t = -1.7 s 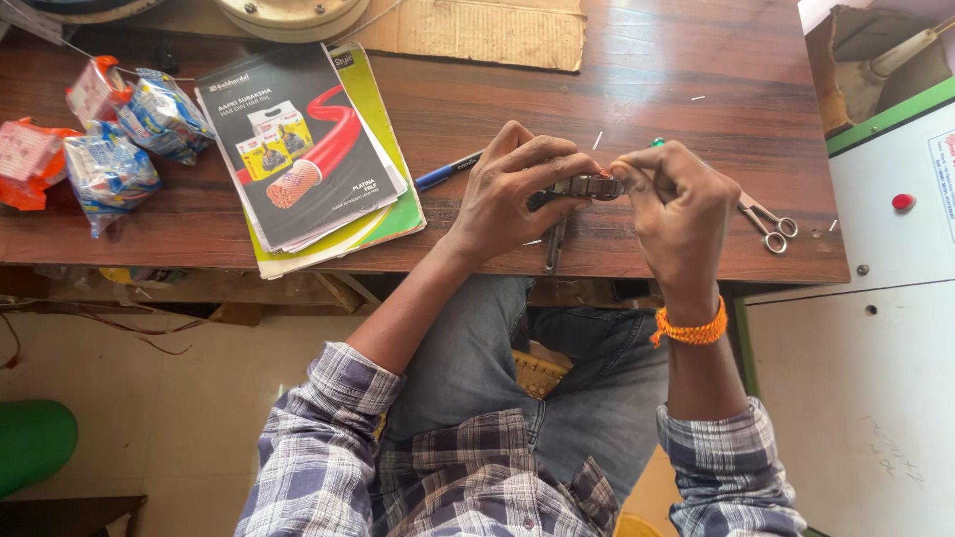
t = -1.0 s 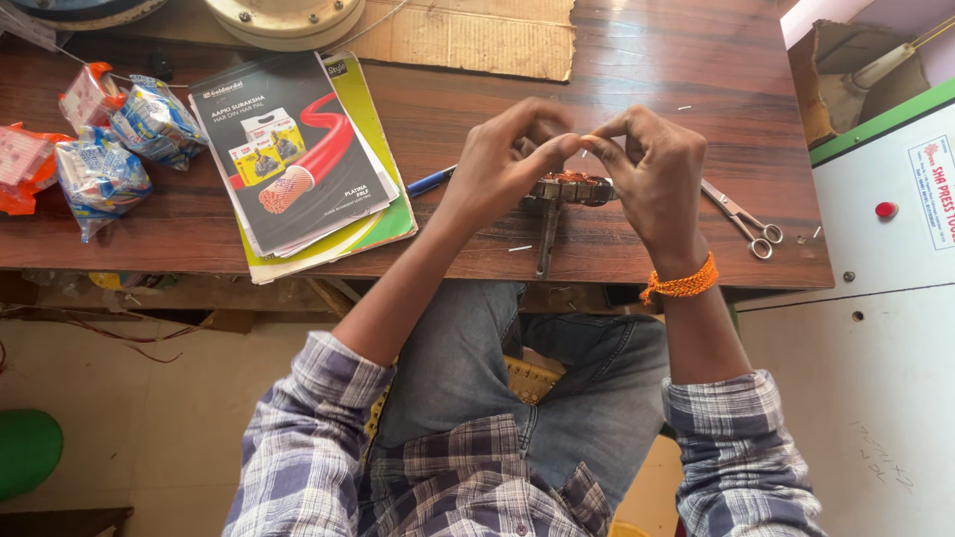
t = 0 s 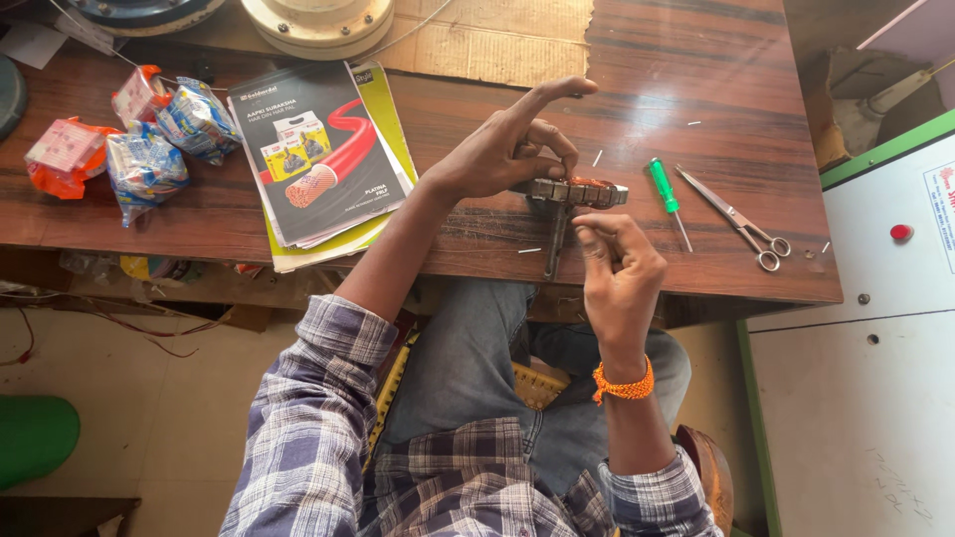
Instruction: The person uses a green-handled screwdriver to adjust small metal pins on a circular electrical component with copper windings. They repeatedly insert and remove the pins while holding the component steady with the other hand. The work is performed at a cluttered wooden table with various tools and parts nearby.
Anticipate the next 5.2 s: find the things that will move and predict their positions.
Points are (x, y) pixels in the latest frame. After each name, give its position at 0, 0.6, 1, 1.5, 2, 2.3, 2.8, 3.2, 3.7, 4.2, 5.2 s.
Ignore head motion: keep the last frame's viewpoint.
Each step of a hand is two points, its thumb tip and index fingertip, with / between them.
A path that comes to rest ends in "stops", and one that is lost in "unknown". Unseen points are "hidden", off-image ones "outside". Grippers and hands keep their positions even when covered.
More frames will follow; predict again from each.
left hand: (584, 170)/(618, 58) (587, 220)/(606, 166) (586, 217)/(604, 176) (591, 217)/(608, 176) (596, 220)/(608, 175) (618, 172)/(587, 60) (606, 185)/(636, 41) (600, 194)/(629, 109) (600, 214)/(610, 168) (619, 192)/(603, 119) (610, 178)/(654, 124)
right hand: (584, 226)/(584, 223) (588, 275)/(573, 270) (635, 251)/(637, 248) (664, 244)/(673, 240) (626, 124)/(646, 139) (582, 126)/(609, 133) (586, 199)/(598, 198) (574, 251)/(581, 254) (640, 194)/(649, 192) (603, 151)/(612, 148) (577, 247)/(581, 258)

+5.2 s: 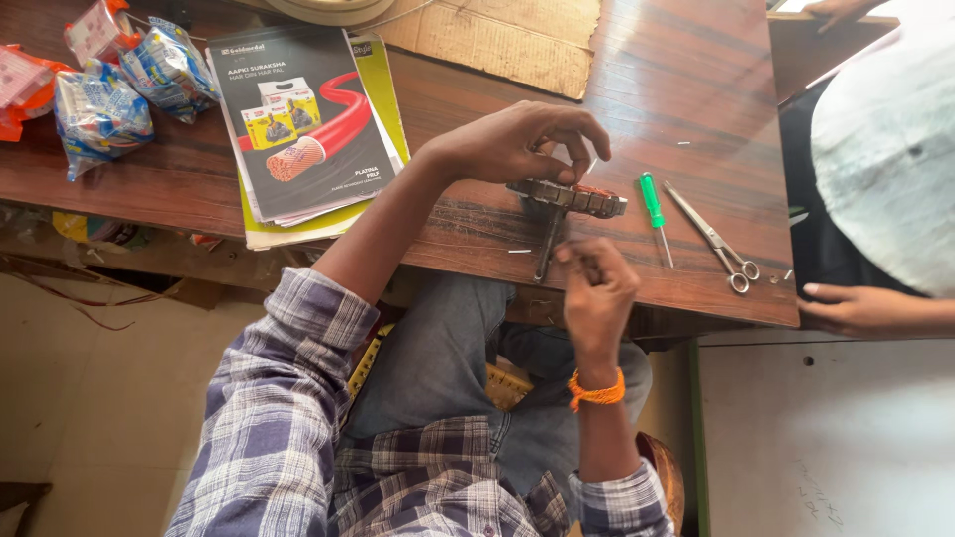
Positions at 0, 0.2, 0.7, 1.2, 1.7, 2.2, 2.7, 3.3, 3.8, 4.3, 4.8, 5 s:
circular stator with copper windings and metal shaft: (569, 197) (575, 198) (579, 204) (574, 205) (561, 202) (558, 202) (564, 201) (571, 202) (577, 208) (586, 206) (553, 201) (567, 200)
left hand: (607, 187)/(656, 139) (603, 223)/(639, 163) (596, 224)/(611, 178) (626, 184)/(629, 82) (606, 191)/(693, 87) (596, 183)/(649, 100) (585, 180)/(633, 106) (597, 193)/(614, 136) (586, 229)/(598, 182) (610, 200)/(605, 126) (614, 200)/(669, 59) (600, 189)/(661, 67)
right hand: (559, 251)/(562, 262) (573, 258)/(575, 265) (628, 200)/(641, 204) (612, 170)/(629, 173) (636, 178)/(639, 186) (616, 206)/(625, 204) (617, 207)/(624, 203) (558, 261)/(556, 258) (630, 216)/(640, 217) (611, 164)/(618, 164) (578, 205)/(596, 205) (559, 231)/(568, 235)

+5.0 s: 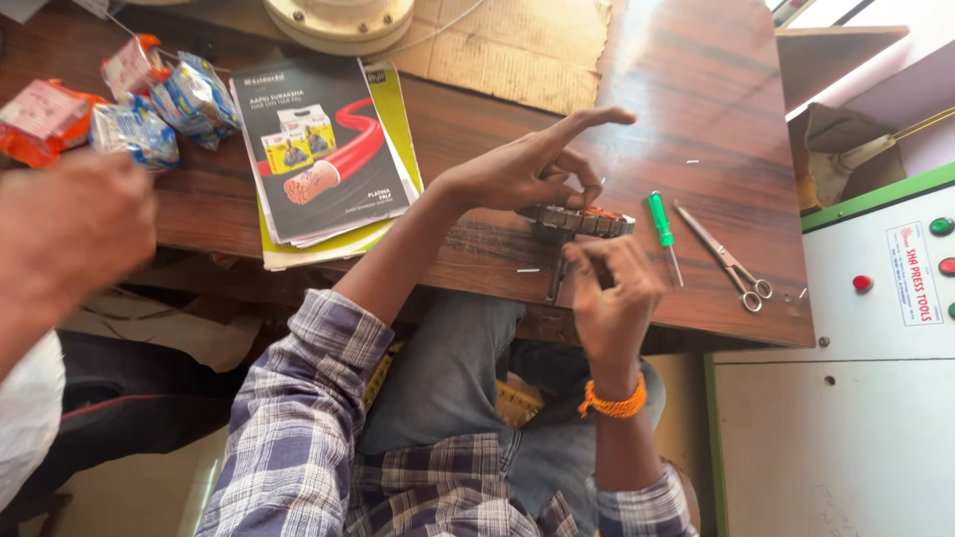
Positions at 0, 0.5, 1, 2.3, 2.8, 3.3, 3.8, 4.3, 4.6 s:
left hand: (612, 210)/(671, 90) (617, 243)/(625, 201) (622, 243)/(625, 189) (601, 249)/(631, 196) (609, 244)/(615, 200) (635, 208)/(625, 99) (597, 213)/(635, 127) (617, 248)/(629, 195) (610, 242)/(619, 199)
right hand: (570, 250)/(579, 255) (650, 248)/(658, 255) (626, 191)/(630, 193) (600, 287)/(595, 290) (646, 207)/(654, 204) (608, 178)/(627, 178) (586, 240)/(594, 247) (621, 274)/(620, 282) (660, 224)/(665, 220)

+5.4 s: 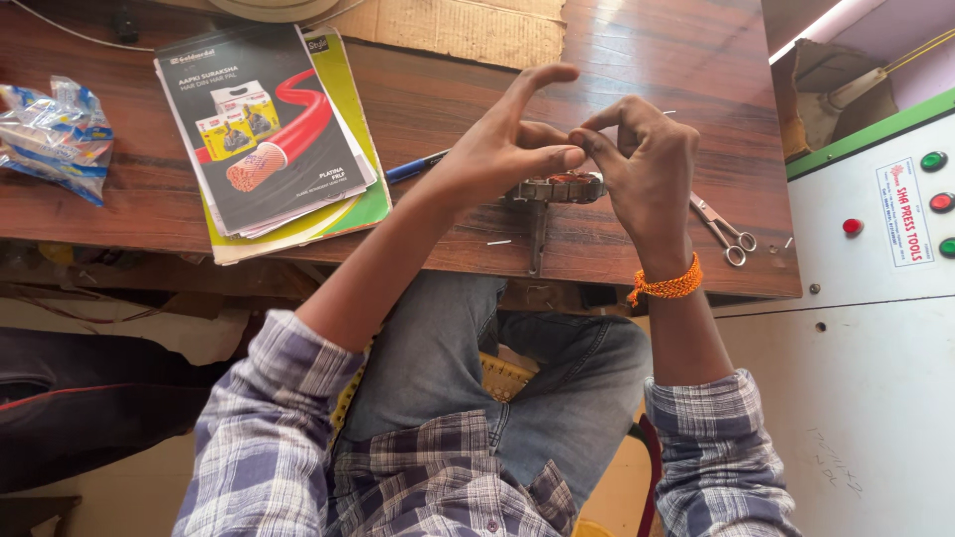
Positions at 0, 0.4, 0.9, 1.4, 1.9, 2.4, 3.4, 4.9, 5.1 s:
circular stator with copper windings and metal shaft: (554, 188) (536, 186) (558, 186) (554, 185) (561, 189) (550, 191) (503, 215) (553, 208) (552, 204)
left hand: (593, 159)/(587, 69) (584, 165)/(608, 29) (577, 213)/(585, 140) (559, 209)/(554, 164) (572, 212)/(567, 165) (566, 208)/(568, 161) (518, 213)/(528, 101) (576, 186)/(637, 66) (561, 228)/(602, 143)
right hand: (578, 131)/(589, 126) (554, 189)/(566, 189) (597, 214)/(600, 222) (602, 167)/(609, 166) (607, 224)/(616, 228) (581, 162)/(593, 167) (507, 182)/(524, 182) (549, 223)/(553, 222) (547, 234)/(550, 233)

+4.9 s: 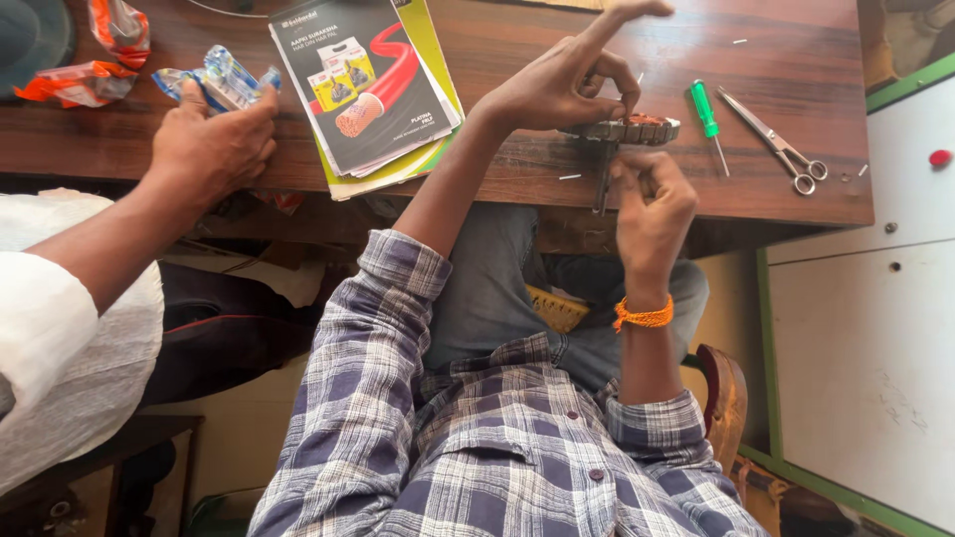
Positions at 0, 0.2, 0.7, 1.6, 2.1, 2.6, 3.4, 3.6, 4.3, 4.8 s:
circular stator with copper windings and metal shaft: (621, 130) (620, 126) (600, 144) (599, 146) (604, 147) (591, 138) (615, 141) (621, 122) (626, 108) (619, 112)
left hand: (644, 106)/outside (627, 151)/(673, 59) (598, 168)/(601, 133) (601, 166)/(601, 131) (618, 122)/(601, 20) (624, 113)/(644, 5) (617, 173)/(659, 93) (632, 134)/(678, 24) (627, 123)/(643, 66) (618, 134)/(634, 81)
right hand: (614, 149)/(617, 149) (610, 163)/(613, 161) (639, 170)/(645, 174) (639, 139)/(651, 137) (614, 93)/(632, 90) (621, 104)/(634, 107) (607, 165)/(610, 154) (610, 134)/(616, 127) (639, 122)/(642, 127) (670, 113)/(679, 117)

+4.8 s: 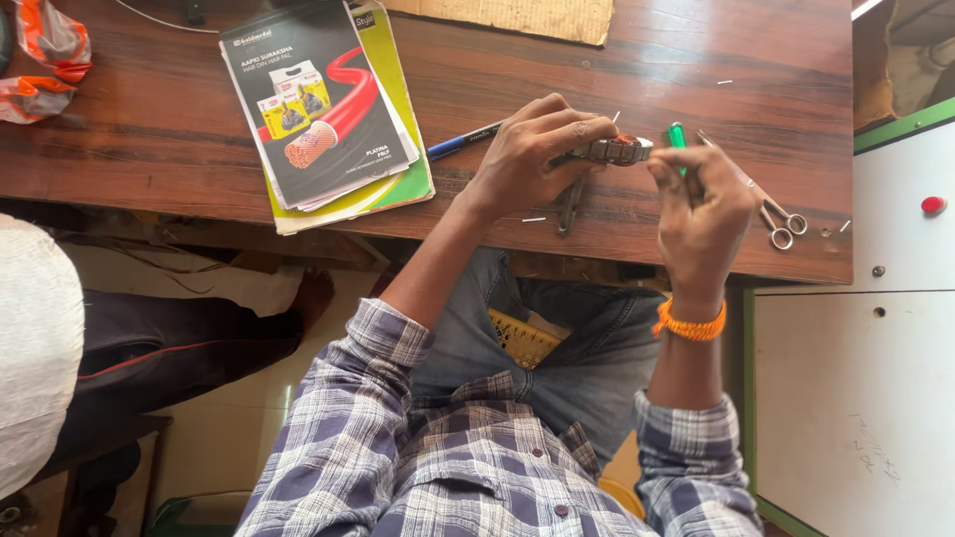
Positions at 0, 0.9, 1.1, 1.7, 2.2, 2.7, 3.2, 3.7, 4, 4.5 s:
left hand: (599, 171)/(615, 121) (607, 166)/(620, 114) (631, 123)/(624, 36) (619, 123)/outside (612, 166)/(642, 101) (612, 168)/(630, 122) (625, 171)/(634, 119) (644, 127)/outside (614, 137)/outside (610, 170)/(636, 110)
right hand: (652, 156)/(661, 160) (623, 83)/(639, 83) (609, 70)/(636, 69) (576, 156)/(586, 160) (630, 177)/(634, 185) (647, 129)/(659, 133) (636, 62)/(648, 69) (628, 75)/(644, 73) (596, 157)/(607, 160) (627, 178)/(628, 187)

